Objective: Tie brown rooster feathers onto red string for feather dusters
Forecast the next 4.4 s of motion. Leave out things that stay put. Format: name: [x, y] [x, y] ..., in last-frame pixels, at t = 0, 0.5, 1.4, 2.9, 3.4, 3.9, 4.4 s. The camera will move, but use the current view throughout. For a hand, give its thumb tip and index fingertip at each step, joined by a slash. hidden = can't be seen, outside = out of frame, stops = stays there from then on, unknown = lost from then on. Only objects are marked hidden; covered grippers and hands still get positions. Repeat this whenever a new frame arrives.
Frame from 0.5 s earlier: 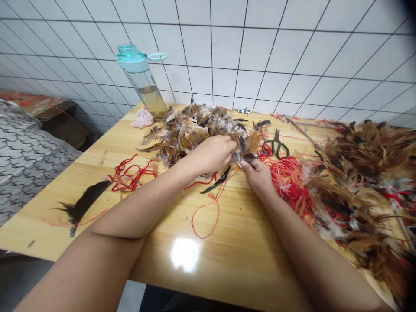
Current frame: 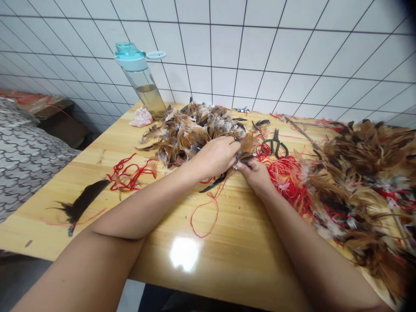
small bunch of brown feathers on red string: [246, 148] [256, 143] [254, 144] [252, 146] [251, 147] [252, 146] [249, 150]
left hand: [234, 154]/[234, 155] [233, 151]/[234, 155] [232, 154]/[231, 157] [241, 154]/[240, 155] [242, 157]/[240, 157] [249, 159]/[242, 164] [244, 167]/[239, 165]
right hand: [234, 164]/[235, 163] [242, 158]/[240, 156] [242, 158]/[243, 163] [242, 157]/[243, 162] [239, 159]/[242, 165] [241, 159]/[242, 165] unknown

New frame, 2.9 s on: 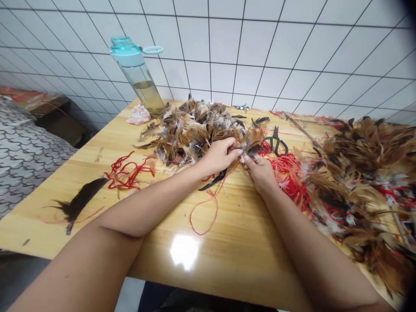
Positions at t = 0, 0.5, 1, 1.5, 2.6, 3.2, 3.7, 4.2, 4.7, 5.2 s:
small bunch of brown feathers on red string: [252, 143] [250, 145] [251, 144] [248, 147] [242, 143] [236, 141] [236, 141] [238, 144] stops
left hand: [240, 152]/[239, 153] [242, 154]/[239, 154] [248, 156]/[242, 161] [243, 164]/[238, 163] [246, 162]/[238, 161] [244, 155]/[240, 157] [243, 159]/[238, 157] [242, 164]/[240, 157] [247, 161]/[241, 160] [246, 162]/[241, 160]

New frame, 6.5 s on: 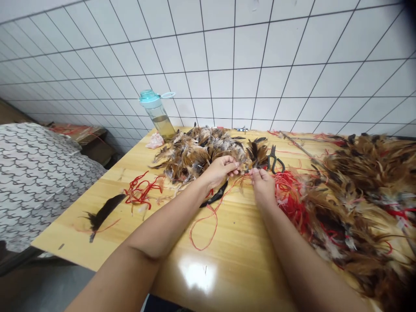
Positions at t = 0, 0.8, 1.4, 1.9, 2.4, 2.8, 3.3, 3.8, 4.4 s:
small bunch of brown feathers on red string: [257, 155] [246, 160] [246, 160] [256, 156] [266, 156] [265, 154] [268, 155] [264, 157] [254, 156]
left hand: [243, 164]/[236, 166] [243, 164]/[239, 166] [247, 170]/[243, 174] [239, 164]/[239, 163] [237, 161]/[243, 161] [251, 164]/[255, 166] [250, 164]/[253, 165] [246, 166]/[248, 169] [244, 167]/[244, 171]
right hand: [252, 166]/[250, 174] [242, 171]/[243, 178] [241, 173]/[243, 181] [250, 168]/[249, 176] [259, 164]/[257, 173] [257, 165]/[256, 172] [261, 164]/[260, 173] [256, 167]/[253, 176] [252, 168]/[248, 176]

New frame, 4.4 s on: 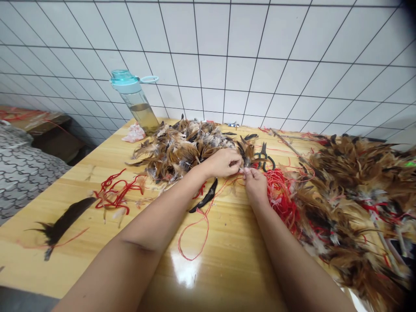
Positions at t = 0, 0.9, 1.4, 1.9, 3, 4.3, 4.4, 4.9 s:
small bunch of brown feathers on red string: [246, 153] [261, 153] [259, 154] [257, 154] [248, 154] [259, 153] stops
left hand: [236, 165]/[237, 169] [235, 160]/[240, 162] [229, 159]/[233, 160] [239, 152]/[236, 149] [240, 157]/[244, 159] [237, 164]/[239, 165] [239, 165]/[241, 164] [232, 158]/[233, 160]
right hand: [245, 166]/[240, 174] [252, 163]/[249, 169] unknown

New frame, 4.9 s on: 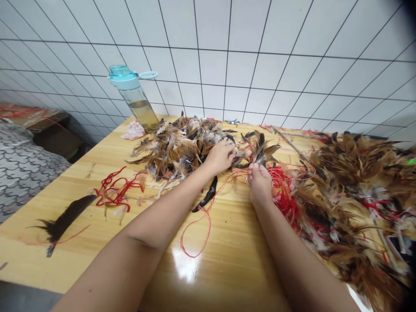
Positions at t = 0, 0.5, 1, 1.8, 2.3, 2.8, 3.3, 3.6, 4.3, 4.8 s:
small bunch of brown feathers on red string: [260, 151] [256, 151] [255, 150] [257, 149] [251, 150] [259, 150] [260, 151] [260, 151] [260, 151] [255, 152]
left hand: [232, 155]/[234, 158] [248, 163]/[243, 162] [247, 162]/[244, 163] [250, 162]/[248, 163] [250, 159]/[243, 159] [241, 156]/[241, 154] [236, 164]/[237, 167] [235, 152]/[236, 153] [232, 145]/[232, 146] [244, 159]/[245, 158]
right hand: [252, 161]/[251, 168] [250, 162]/[247, 169] [248, 163]/[244, 167] [251, 161]/[249, 169] [244, 164]/[242, 171] [251, 161]/[248, 168] [253, 161]/[252, 169] [252, 162]/[250, 169] [252, 161]/[249, 169] [250, 163]/[248, 172]

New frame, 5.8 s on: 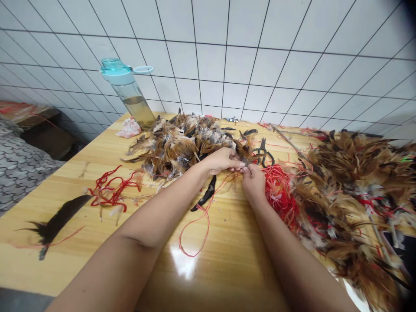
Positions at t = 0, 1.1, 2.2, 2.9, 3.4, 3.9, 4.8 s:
small bunch of brown feathers on red string: [245, 151] [240, 149] [245, 149] [252, 148] [256, 148] [256, 147] [249, 147]
left hand: [248, 168]/[242, 165] [244, 162]/[239, 162] [244, 157]/[240, 157] [249, 156]/[242, 157] [236, 149]/[237, 147] [224, 159]/[230, 159] [247, 159]/[242, 158]
right hand: [245, 168]/[242, 173] [236, 166]/[237, 174] [242, 163]/[242, 172] [248, 159]/[247, 169] [251, 157]/[248, 166] [253, 157]/[250, 167] [245, 161]/[242, 166]

